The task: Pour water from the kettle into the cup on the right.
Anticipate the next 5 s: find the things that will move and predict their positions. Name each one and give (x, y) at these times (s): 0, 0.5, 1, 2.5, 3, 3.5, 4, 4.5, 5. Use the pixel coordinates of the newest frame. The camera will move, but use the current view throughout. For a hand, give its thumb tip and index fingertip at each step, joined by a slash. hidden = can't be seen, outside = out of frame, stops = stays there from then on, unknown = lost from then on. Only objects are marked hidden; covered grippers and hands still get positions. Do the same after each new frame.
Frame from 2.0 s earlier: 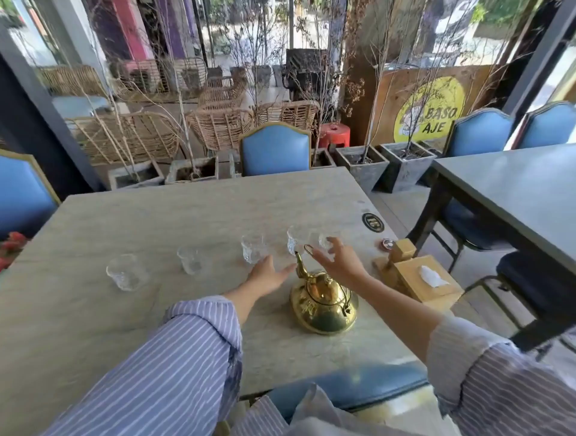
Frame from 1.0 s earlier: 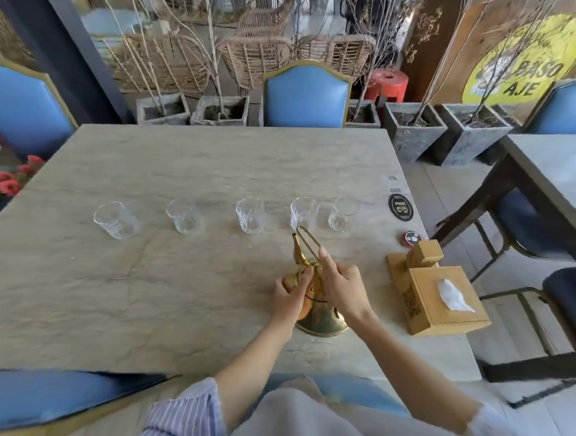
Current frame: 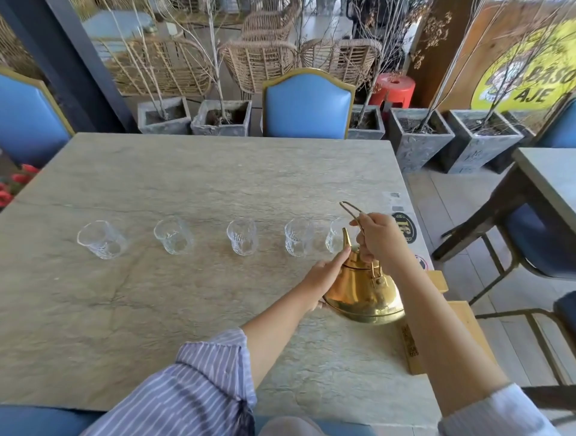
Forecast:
golden kettle: (364, 289) (378, 278) (393, 274) (388, 276) (376, 281) (349, 279) (347, 273) (357, 266) (363, 263)
left hand: (348, 246)/(343, 272) (361, 227)/(356, 268) (377, 225)/(372, 262) (382, 230)/(370, 268) (369, 238)/(349, 257) (344, 246)/(324, 250) (341, 236)/(326, 256) (352, 227)/(338, 255) (359, 224)/(345, 256)
right hand: (362, 214)/(351, 228) (366, 200)/(358, 210) (372, 190)/(368, 208) (382, 191)/(383, 208) (378, 205)/(370, 216) (321, 203)/(328, 206) (316, 196)/(316, 190) (320, 183)/(320, 181) (320, 178)/(321, 179)

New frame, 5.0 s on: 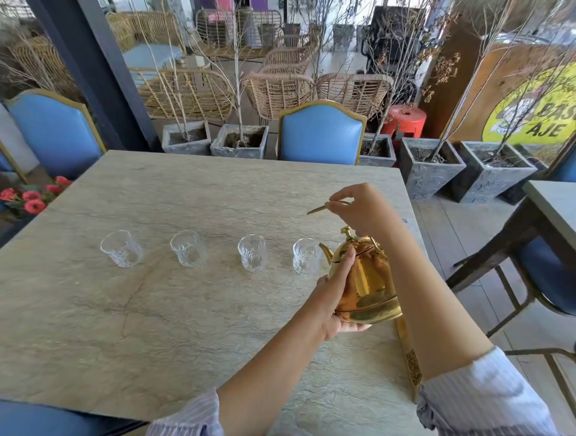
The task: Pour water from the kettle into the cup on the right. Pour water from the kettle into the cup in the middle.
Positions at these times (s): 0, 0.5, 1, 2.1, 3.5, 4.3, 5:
golden kettle: (366, 281) (372, 275) (369, 277) (321, 289) (283, 273) (290, 263) (289, 265)
left hand: (363, 244)/(351, 275) (366, 239)/(362, 273) (363, 245)/(360, 277) (320, 259)/(300, 264) (266, 242)/(286, 268) (269, 230)/(293, 257) (270, 235)/(292, 259)
right hand: (329, 200)/(330, 201) (332, 188)/(333, 190) (330, 193)/(330, 196) (299, 215)/(304, 209) (242, 202)/(253, 205) (242, 188)/(255, 186) (245, 190)/(258, 192)

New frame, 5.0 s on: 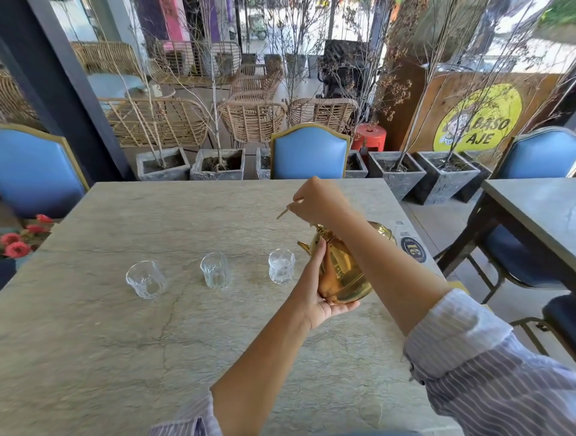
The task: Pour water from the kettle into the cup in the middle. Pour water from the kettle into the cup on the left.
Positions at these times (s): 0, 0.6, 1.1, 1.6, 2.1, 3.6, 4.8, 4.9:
golden kettle: (345, 267) (318, 298) (279, 302) (246, 295) (244, 285) (249, 268) (212, 288) (202, 286)
left hand: (330, 241)/(342, 262) (317, 276)/(299, 279) (271, 279)/(251, 288) (232, 268)/(242, 289) (225, 258)/(245, 280) (226, 243)/(252, 262) (198, 267)/(196, 277) (186, 265)/(186, 277)
right hand: (294, 205)/(302, 206) (297, 236)/(301, 229) (256, 240)/(257, 232) (208, 233)/(214, 229) (204, 228)/(213, 239) (202, 209)/(215, 217) (181, 228)/(183, 219) (169, 227)/(171, 218)

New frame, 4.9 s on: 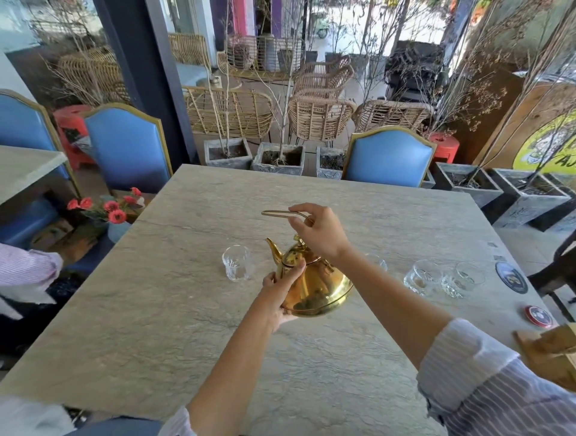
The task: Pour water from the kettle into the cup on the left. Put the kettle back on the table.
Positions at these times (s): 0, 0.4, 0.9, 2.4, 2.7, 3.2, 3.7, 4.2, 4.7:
golden kettle: (314, 281) (287, 279) (283, 271) (290, 248) (291, 246) (288, 267) (316, 293) (407, 343) (473, 384)
left hand: (309, 258)/(285, 268) (280, 254)/(274, 271) (265, 247)/(281, 265) (268, 227)/(291, 241) (270, 225)/(295, 239) (279, 243)/(274, 255) (324, 283)/(277, 268) (429, 357)/(357, 305) (489, 403)/(418, 344)
right hand: (292, 217)/(290, 209) (250, 216)/(253, 210) (236, 215)/(241, 214) (234, 188)/(240, 191) (233, 186)/(239, 184) (245, 204)/(250, 198) (296, 237)/(311, 251) (422, 292)/(437, 320) (498, 347)/(508, 369)

